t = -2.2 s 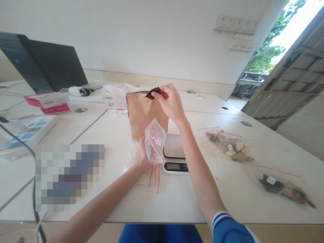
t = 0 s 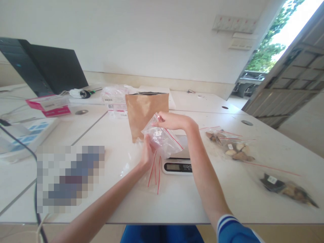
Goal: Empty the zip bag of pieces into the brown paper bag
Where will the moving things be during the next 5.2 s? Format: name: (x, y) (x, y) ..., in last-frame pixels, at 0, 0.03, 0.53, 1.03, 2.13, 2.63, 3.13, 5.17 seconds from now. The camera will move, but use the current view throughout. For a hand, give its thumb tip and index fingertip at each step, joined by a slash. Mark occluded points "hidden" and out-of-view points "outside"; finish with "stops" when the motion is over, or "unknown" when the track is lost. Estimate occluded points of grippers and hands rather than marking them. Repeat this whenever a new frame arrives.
clear zip bag, nearly empty: (162, 138) (162, 138) (157, 131) (156, 132) (138, 160) stops
clear zip bag of black and brown pieces: (285, 186) (285, 186) (285, 186) (285, 186) (285, 186) (265, 172) (217, 137) (169, 134)
black dried pieces: (271, 182) (271, 182) (271, 182) (271, 182) (271, 182) (246, 166) (199, 134) (168, 138)
left hand: (148, 133)/(155, 131) (148, 133)/(154, 131) (140, 128)/(150, 128) (149, 126)/(147, 134) (138, 152)/(136, 140) (140, 162)/(147, 162) (170, 141)/(171, 146) unknown
right hand: (152, 126)/(162, 124) (154, 126)/(162, 123) (158, 123)/(161, 119) (161, 122)/(166, 114) (266, 157)/(257, 152) unknown

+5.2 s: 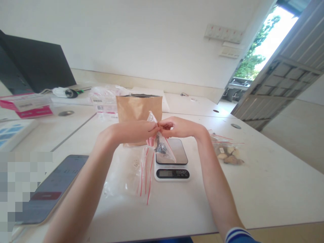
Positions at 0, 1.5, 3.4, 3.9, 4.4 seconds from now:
clear zip bag of black and brown pieces: (161, 142) (176, 120) (170, 129) (168, 128) (163, 128)
black dried pieces: (160, 146) (172, 120) (171, 125) (170, 127) (168, 126)
right hand: (160, 134)/(163, 137) (187, 100)/(193, 110) (162, 137)/(167, 129) (163, 139)/(158, 125) (161, 133)/(156, 129)

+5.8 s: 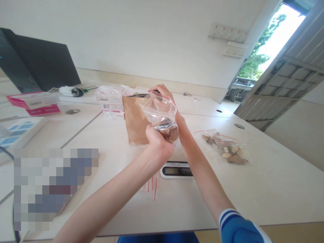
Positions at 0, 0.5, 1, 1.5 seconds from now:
right hand: (151, 94)/(148, 94) (151, 92)/(148, 97) (149, 96)/(149, 93) (149, 94)/(151, 85)

